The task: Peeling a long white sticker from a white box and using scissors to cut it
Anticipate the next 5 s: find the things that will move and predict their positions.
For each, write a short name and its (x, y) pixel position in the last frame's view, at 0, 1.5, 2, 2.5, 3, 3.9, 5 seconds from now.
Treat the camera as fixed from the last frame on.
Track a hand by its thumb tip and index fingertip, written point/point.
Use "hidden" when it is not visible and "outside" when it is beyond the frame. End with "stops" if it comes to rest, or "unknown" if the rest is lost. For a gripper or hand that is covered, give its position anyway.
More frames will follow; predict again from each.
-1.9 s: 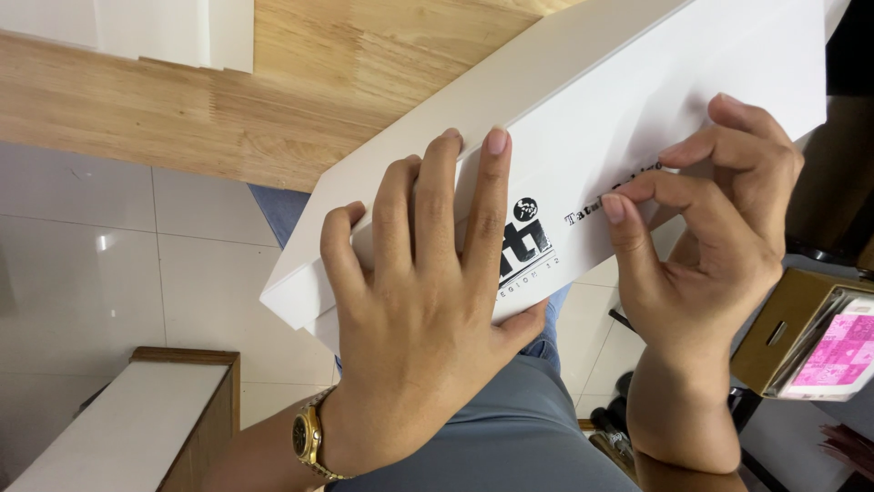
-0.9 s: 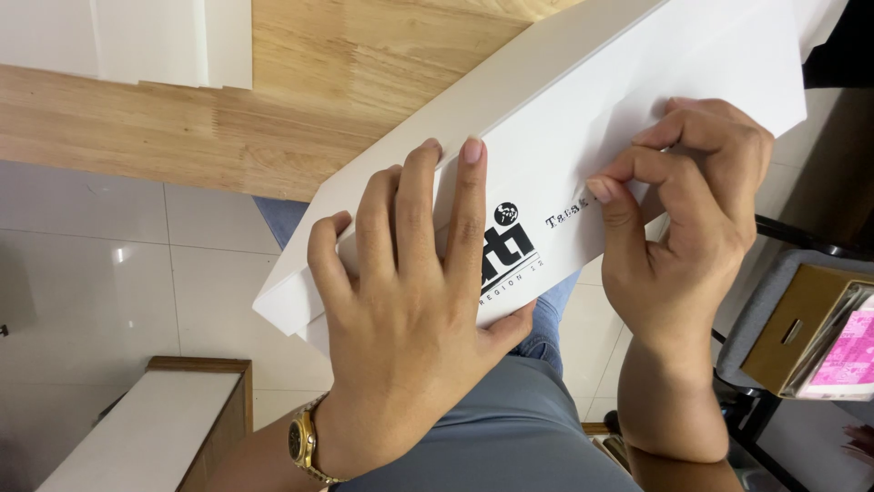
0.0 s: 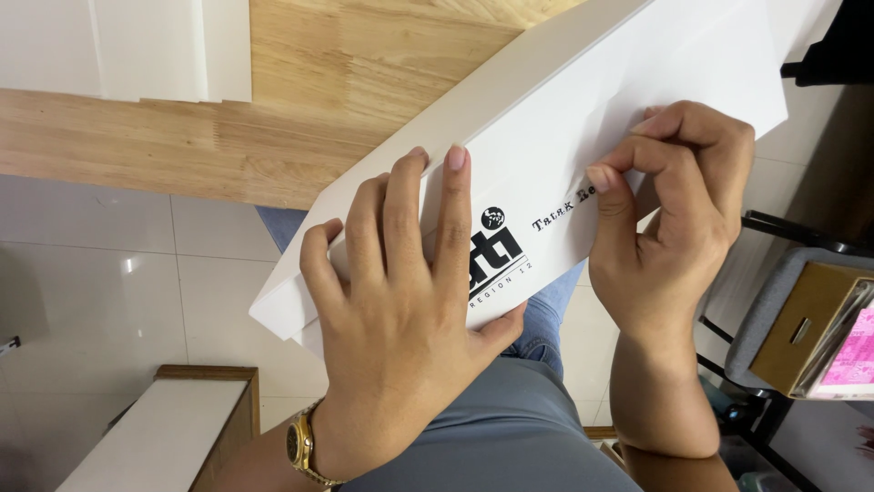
white box with black dti logo: (530, 184) (536, 165) (609, 129) (632, 142) (633, 137) (634, 135) (645, 133)
red-handled scissors: hidden hidden outside (651, 26) (777, 71) (751, 241) (764, 254)
clear sticker film strip: (584, 182) (575, 241) (603, 229) (627, 192) (615, 188) (616, 184) (626, 194)
left hand: (507, 278)/(452, 154) (514, 277)/(455, 156) (619, 200)/(631, 186) (601, 186)/(624, 203) (587, 185)/(611, 201) (590, 184)/(612, 203) (601, 189)/(621, 200)
right hand: (612, 146)/(608, 160) (575, 248)/(586, 247) (592, 239)/(588, 241) (674, 31)/outside (743, 93)/(745, 90) (690, 292)/(624, 339) (777, 292)/(628, 345)

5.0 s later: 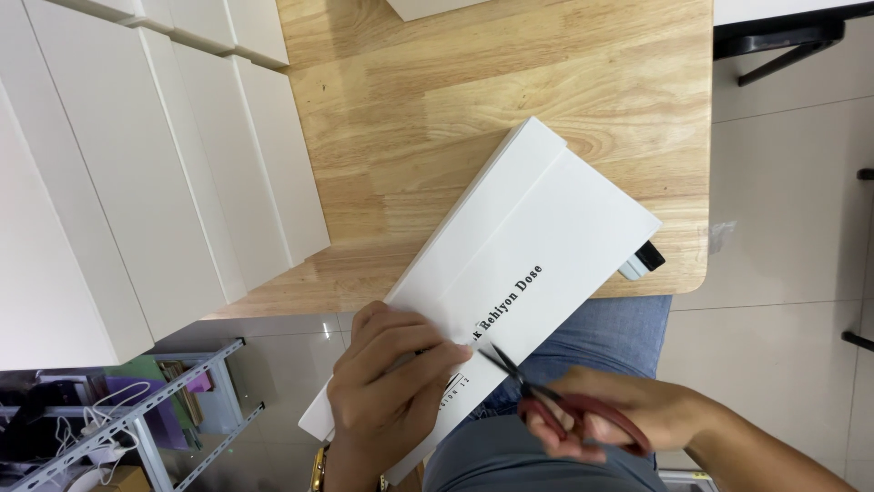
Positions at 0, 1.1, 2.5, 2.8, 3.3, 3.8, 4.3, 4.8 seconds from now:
white box with black dti logo: (485, 290) (442, 343) (459, 324) (446, 316) (444, 347) (465, 369) (407, 346) (435, 327)
red-handled scissors: (550, 399) hidden (602, 208) (602, 208) (602, 208) (602, 208) hidden hidden
clear sticker film strip: (472, 343) (475, 485) (723, 251) hidden hidden hidden hidden hidden
left hand: (450, 344)/(464, 351) (479, 477)/(458, 472) (485, 392)/(404, 323) (497, 393)/(367, 314) outside/(413, 392) (407, 457)/(330, 359) (462, 448)/(317, 376) (497, 460)/(377, 369)
right hand: (595, 424)/(559, 450) (649, 206)/(663, 182) (699, 250)/(742, 249) (603, 310)/(612, 259) (482, 422)/(466, 282) (562, 418)/(479, 356) (419, 446)/(413, 426) (420, 426)/(427, 427)

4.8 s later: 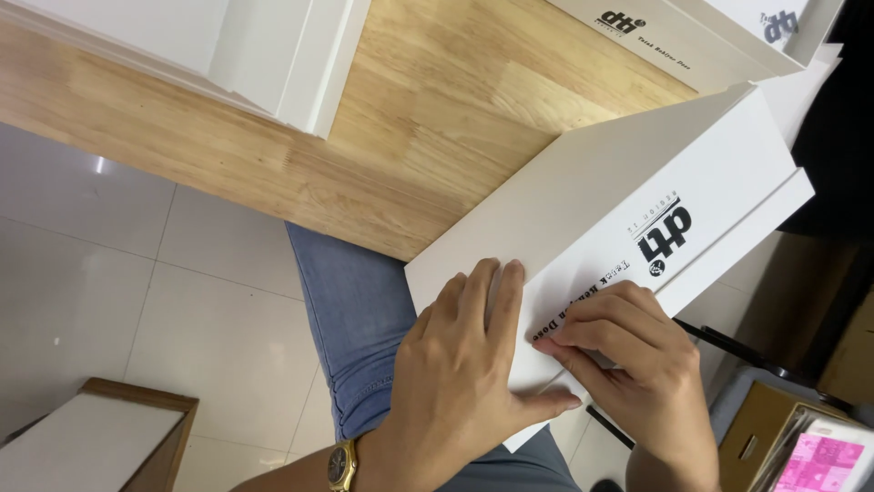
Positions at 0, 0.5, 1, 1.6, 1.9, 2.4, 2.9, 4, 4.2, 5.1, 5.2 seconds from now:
white box with black dti logo: (608, 246) (594, 242) (583, 240) (579, 242) (576, 244) (573, 243) (567, 243) stops
left hand: (581, 398)/(515, 266) (571, 396)/(508, 258) (581, 373)/(504, 255) (575, 367)/(498, 257) (578, 370)/(499, 258) (542, 350)/(498, 264) (547, 344)/(496, 263) stops
right hand: (536, 341)/(556, 342) (528, 332)/(549, 336) (537, 327)/(562, 339) (544, 322)/(543, 328) (530, 337)/(532, 335) (540, 329)/(538, 331) (550, 325)/(547, 331) (543, 327)/(537, 330) (546, 327)/(540, 328) (549, 322)/(549, 332) (549, 324)/(551, 333)

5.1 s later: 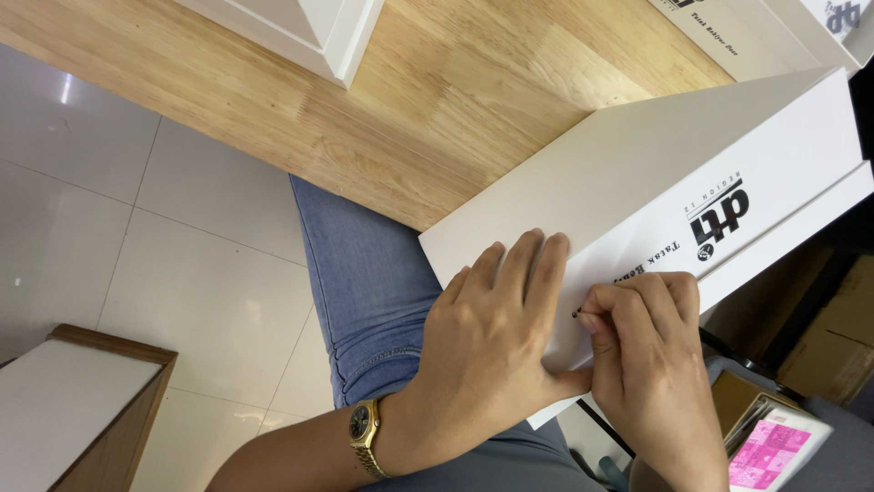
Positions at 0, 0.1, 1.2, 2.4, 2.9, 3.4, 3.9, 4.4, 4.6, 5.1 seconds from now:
white box with black dti logo: (640, 230) (641, 230) (643, 231) (647, 229) (647, 229) (647, 229) (649, 230) (648, 230) (652, 230) (658, 230)
clear sticker film strip: (578, 313) (579, 313) (589, 309) (601, 308) (605, 309) (598, 302) (594, 307) (603, 297) stops
left hand: (596, 332)/(558, 245) (604, 331)/(557, 246) (608, 334)/(560, 249) (615, 341)/(562, 245) (617, 337)/(562, 241) (611, 352)/(561, 239) (632, 364)/(561, 240) (606, 384)/(558, 240) (623, 378)/(560, 238) (623, 379)/(565, 237)
right hand: (597, 307)/(594, 317) (598, 309)/(596, 317) (606, 303)/(601, 311) (622, 311)/(617, 312) (628, 311)/(623, 314) (574, 325)/(628, 292) (591, 303)/(604, 310) (601, 292)/(616, 312) (603, 290)/(618, 310) (611, 286)/(622, 308)

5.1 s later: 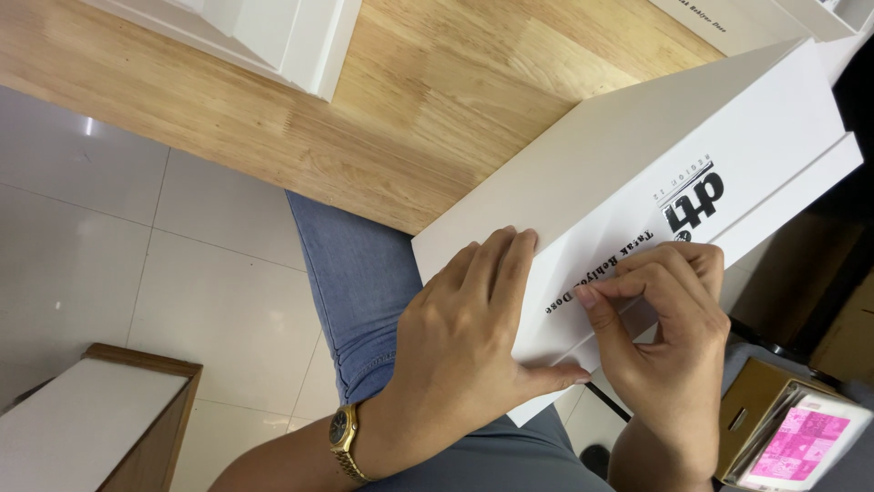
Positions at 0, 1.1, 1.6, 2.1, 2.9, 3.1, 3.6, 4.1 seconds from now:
white box with black dti logo: (621, 219) (684, 219) (695, 227) stops
clear sticker film strip: (580, 287) (594, 285) (609, 285) (613, 286) (620, 284) (619, 283) (626, 278) (638, 275)
left hand: (598, 372)/(528, 232) (606, 373)/(542, 234) stops
right hand: (584, 279)/(596, 300) (605, 278)/(615, 295) (615, 282)/(631, 299) (620, 284)/(633, 303) (625, 279)/(638, 298) (626, 277)/(637, 295) (630, 275)/(642, 291) (639, 271)/(656, 290)

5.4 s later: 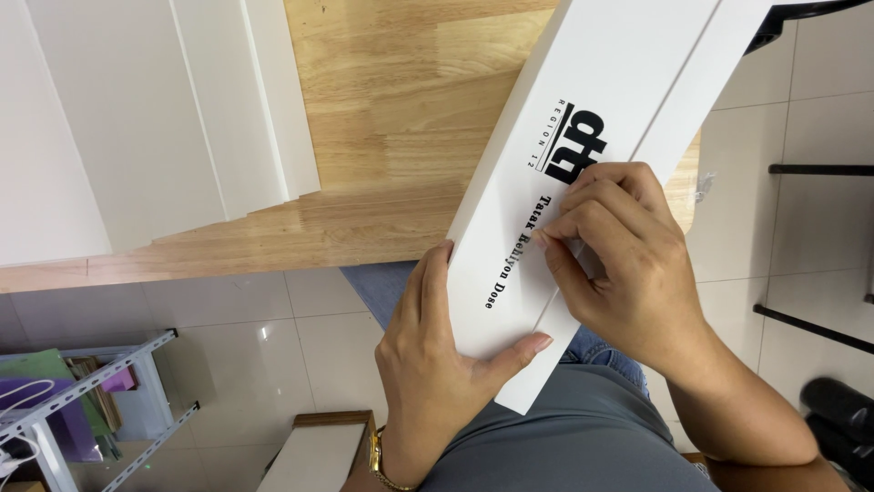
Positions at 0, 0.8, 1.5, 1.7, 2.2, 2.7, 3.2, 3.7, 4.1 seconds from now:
clear sticker film strip: (535, 235) (543, 227) (549, 226) (550, 226) (559, 228) (555, 219) (548, 212) stops
right hand: (541, 223)/(555, 240) (553, 213)/(566, 233) (557, 214)/(571, 237) (562, 214)/(576, 238) (569, 218)/(585, 242) (565, 209)/(578, 229) (562, 200)/(569, 214) stops

